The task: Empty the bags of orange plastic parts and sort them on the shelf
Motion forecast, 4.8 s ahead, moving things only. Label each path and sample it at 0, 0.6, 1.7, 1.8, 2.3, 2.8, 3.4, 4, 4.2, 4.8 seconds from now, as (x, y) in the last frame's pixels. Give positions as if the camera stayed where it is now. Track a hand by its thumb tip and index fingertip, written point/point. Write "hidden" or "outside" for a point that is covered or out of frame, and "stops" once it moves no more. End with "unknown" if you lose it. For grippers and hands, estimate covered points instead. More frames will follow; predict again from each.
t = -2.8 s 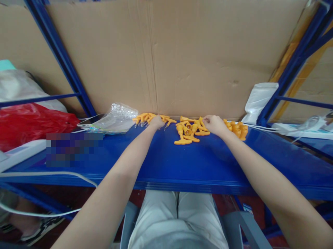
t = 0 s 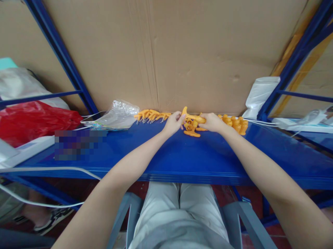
orange T-handle corkscrew: (185, 114) (184, 114) (188, 115) (187, 114) (185, 115) (180, 113) (179, 115) (174, 115) stops
orange plastic corkscrew sleeve: (199, 120) (199, 117) (200, 119) (200, 118) (199, 119) (197, 121) (197, 115) (215, 108) (216, 117) (217, 122)
left hand: (186, 113)/(185, 118) (185, 112)/(184, 119) (188, 116)/(187, 119) (188, 116)/(187, 118) (185, 113)/(185, 118) (179, 112)/(179, 115) (178, 112)/(181, 116) (174, 109)/(175, 116) (173, 110)/(175, 116) (175, 111)/(176, 116)
right hand: (199, 123)/(199, 123) (202, 120)/(200, 117) (201, 120)/(202, 120) (202, 119)/(203, 118) (198, 121)/(200, 120) (192, 124)/(192, 124) (199, 116)/(196, 114) (212, 112)/(214, 110) (213, 121)/(214, 119) (219, 125)/(217, 123)

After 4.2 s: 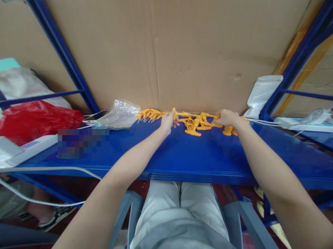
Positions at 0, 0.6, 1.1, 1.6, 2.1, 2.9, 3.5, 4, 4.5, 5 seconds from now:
orange T-handle corkscrew: (175, 114) (177, 116) (183, 116) (187, 119) (192, 114) (200, 110) (182, 104) (165, 114) (167, 113) (167, 113)
left hand: (174, 110)/(176, 115) (176, 111)/(177, 115) (179, 116)/(182, 117) (184, 117)/(187, 119) (190, 122)/(190, 115) (199, 129)/(197, 131) (181, 118)/(183, 120) (169, 117)/(169, 119) (164, 117)/(167, 117) (165, 115)/(169, 116)
right hand: (214, 121)/(215, 119) (220, 124)/(219, 123) (204, 116)/(201, 115) (192, 124)/(183, 115) (196, 123)/(186, 108) (199, 118)/(197, 100) (198, 119)/(195, 110) (199, 120)/(194, 113) (198, 119)/(193, 116) (197, 120)/(193, 117)

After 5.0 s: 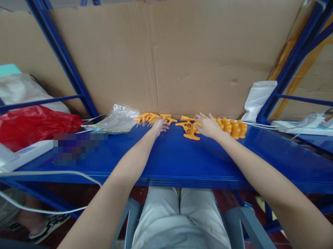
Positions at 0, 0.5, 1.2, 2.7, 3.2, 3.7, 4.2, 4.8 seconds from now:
orange T-handle corkscrew: (182, 124) (182, 124) (186, 125) (185, 118) (179, 113) (178, 113) (177, 114) (178, 116)
orange plastic corkscrew sleeve: (189, 129) (190, 131) (194, 127) (200, 122) (196, 115) (196, 115) (195, 116) (196, 118)
left hand: (164, 119)/(168, 120) (179, 128)/(182, 127) (183, 132)/(187, 124) (182, 121)/(183, 119) (177, 116)/(180, 111) (177, 116)/(179, 112) (177, 114)/(176, 115) (179, 119)/(178, 119)
right hand: (196, 124)/(191, 121) (188, 132)/(185, 129) (190, 128)/(190, 126) (195, 126)/(197, 126) (199, 110)/(197, 116) (196, 112)/(198, 118) (195, 117)/(197, 116) (197, 122)/(195, 117)

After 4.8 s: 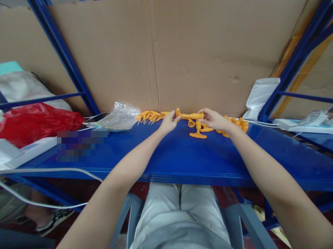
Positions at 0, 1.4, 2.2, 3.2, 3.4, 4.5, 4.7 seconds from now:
orange T-handle corkscrew: (179, 114) (182, 117) stops
orange plastic corkscrew sleeve: (197, 116) (199, 121) (201, 124) (216, 117) (215, 119) (217, 124) hidden
left hand: (180, 117)/(179, 117) (183, 118)/(181, 119) (184, 121)/(182, 124) (183, 121)/(181, 123) stops
right hand: (198, 120)/(195, 115) (195, 123)/(193, 119) (201, 126)/(199, 124) (213, 121)/(214, 120) (214, 122)/(213, 119) (221, 129)/(216, 129) unknown

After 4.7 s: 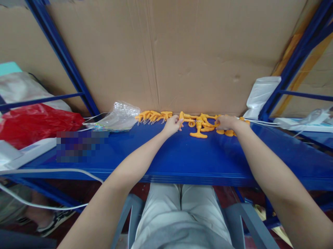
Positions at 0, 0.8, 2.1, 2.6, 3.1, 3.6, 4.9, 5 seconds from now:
orange T-handle corkscrew: (182, 118) (163, 113) (160, 108) (162, 114) hidden hidden hidden hidden
orange T-handle corkscrew: (199, 135) (199, 135) (199, 135) (199, 135) (199, 135) (196, 134) (186, 115) (184, 114)
left hand: (182, 119)/(180, 121) (163, 113)/(164, 113) (157, 105)/(159, 106) (161, 110)/(162, 109) (169, 110)/(167, 104) (195, 137)/(197, 134) (186, 121)/(185, 117) (185, 120)/(183, 116)

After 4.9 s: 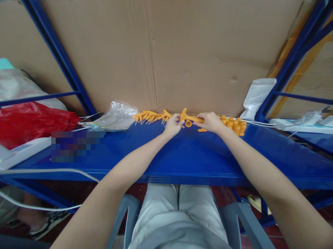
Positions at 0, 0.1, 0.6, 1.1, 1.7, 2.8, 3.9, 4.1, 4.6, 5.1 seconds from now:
orange T-handle corkscrew: (184, 116) (182, 115) (181, 114) (179, 113) (178, 113) (178, 114) (176, 115) (177, 115) (177, 115) (179, 117)
orange plastic corkscrew sleeve: (199, 120) (199, 119) (198, 115) (197, 116) (195, 115) (197, 117) (215, 111) (214, 117) (215, 123) (215, 123)
left hand: (184, 121)/(183, 117) (183, 120)/(181, 117) (181, 117)/(181, 118) (181, 116)/(179, 117) (177, 116)/(177, 117) stops
right hand: (194, 122)/(194, 120) (195, 121)/(195, 118) (198, 118)/(197, 115) (194, 116)/(196, 115) (193, 114)/(196, 115) (195, 119)/(193, 115) (212, 113)/(212, 107) (209, 121)/(209, 117) (217, 131)/(215, 129) (218, 130)/(214, 129)

